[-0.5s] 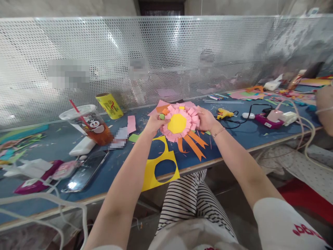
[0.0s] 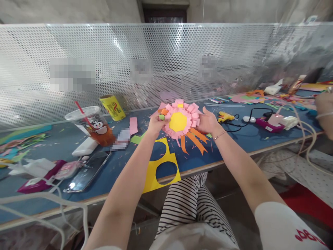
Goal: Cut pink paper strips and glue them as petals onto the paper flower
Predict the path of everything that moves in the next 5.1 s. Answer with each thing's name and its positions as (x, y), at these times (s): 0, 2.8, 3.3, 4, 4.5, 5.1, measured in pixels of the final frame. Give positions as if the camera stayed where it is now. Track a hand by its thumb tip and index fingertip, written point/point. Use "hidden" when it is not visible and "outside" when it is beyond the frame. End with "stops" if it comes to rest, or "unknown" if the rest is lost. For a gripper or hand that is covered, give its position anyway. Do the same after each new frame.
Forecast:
pink paper flower with yellow center and orange ribbons: (179, 121) (166, 124) (166, 123) (167, 123) (167, 122) (171, 120)
left hand: (172, 120)/(166, 117) (158, 113)/(168, 114) (148, 111)/(167, 112) (151, 111)/(165, 109) (148, 114)/(166, 111) (163, 114)/(169, 114)
right hand: (197, 111)/(186, 116) (174, 143)/(166, 129) (173, 137)/(165, 127) (171, 140)/(166, 125) (174, 137)/(166, 124) (181, 128)/(173, 121)

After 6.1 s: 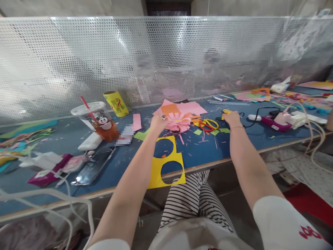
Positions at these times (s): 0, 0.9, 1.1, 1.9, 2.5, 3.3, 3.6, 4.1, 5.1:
yellow hot glue gun: (227, 112) (217, 111) (207, 102) (180, 124) (175, 126) (173, 126) (174, 125) (176, 123) (174, 129)
left hand: (168, 120)/(168, 118) (174, 124)/(171, 122) (173, 122)/(171, 122) (168, 124)/(171, 123) (170, 125)/(172, 125) (171, 125)/(172, 126) (171, 125)/(172, 125) (175, 128)/(171, 126) (168, 125)/(171, 122)
right hand: (223, 115)/(231, 114) (215, 117)/(215, 115) (207, 111)/(208, 106) (194, 125)/(193, 121) (191, 127)/(191, 122) (190, 127)/(189, 122) (193, 126)/(190, 121) (192, 125)/(195, 122) (188, 129)/(187, 123)

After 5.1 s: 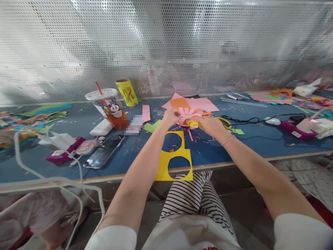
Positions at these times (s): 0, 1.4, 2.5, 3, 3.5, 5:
yellow hot glue gun: (194, 124) (207, 109) (206, 110) (208, 109) (204, 113) (206, 111)
left hand: (177, 119)/(181, 117) (183, 125)/(184, 123) (188, 123)/(191, 114) (184, 120)/(185, 113) (172, 121)/(176, 116) (174, 119)/(175, 112)
right hand: (199, 126)/(198, 120) (208, 113)/(210, 112) (207, 114)/(209, 112) (208, 113)/(210, 112) (204, 116)/(206, 112) (207, 115)/(209, 113)

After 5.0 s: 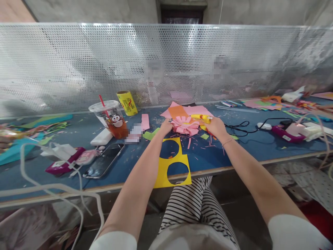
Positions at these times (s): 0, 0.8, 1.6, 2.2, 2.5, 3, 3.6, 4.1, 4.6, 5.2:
pink paper flower with yellow center and orange ribbons: (185, 126) hidden (192, 128) (186, 122) (182, 123) (183, 126) stops
yellow hot glue gun: (202, 119) (203, 117) (209, 115) (212, 112) (208, 122) (204, 126) (193, 129) (195, 127) stops
right hand: (203, 122)/(205, 120) (203, 121)/(205, 120) (208, 120)/(208, 118) (210, 117)/(212, 116) (209, 123)/(207, 121) (208, 128)/(207, 127) (198, 131)/(199, 128) stops

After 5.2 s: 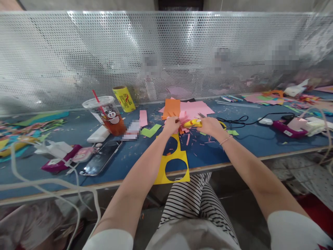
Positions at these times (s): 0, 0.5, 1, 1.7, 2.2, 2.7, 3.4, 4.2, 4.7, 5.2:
yellow hot glue gun: (194, 124) (194, 122) (194, 123) (208, 114) (212, 109) (212, 109) (212, 108) (219, 108) (225, 115) (228, 117)
left hand: (178, 122)/(180, 124) (178, 123)/(179, 124) (178, 123)/(180, 125) (184, 126)/(186, 126) unknown
right hand: (198, 128)/(199, 124) (199, 126)/(199, 121) (198, 128)/(201, 124) (207, 121)/(208, 119) (210, 115)/(210, 113) (209, 115)/(210, 113) (210, 115)/(211, 113) (218, 116)/(218, 111) (225, 118)/(226, 112) (200, 125)/(193, 119)

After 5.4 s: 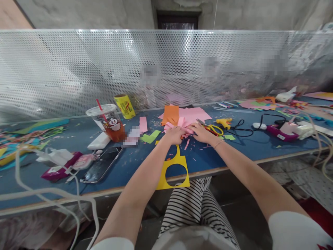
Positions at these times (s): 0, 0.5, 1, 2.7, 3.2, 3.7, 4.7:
pink paper flower with yellow center and orange ribbons: (180, 128) (181, 128) (180, 127) (191, 123) (189, 119) (185, 134) (187, 138)
left hand: (180, 140)/(188, 133) (182, 141)/(186, 130) (184, 137)/(187, 132) (176, 115)/(176, 116) (180, 121)/(177, 116) (181, 126)/(178, 123) unknown
right hand: (194, 134)/(187, 129) (191, 135)/(187, 131) (190, 134)/(188, 129) (199, 121)/(202, 122) (201, 119)/(202, 118) (203, 116)/(198, 121) (196, 128)/(195, 123)

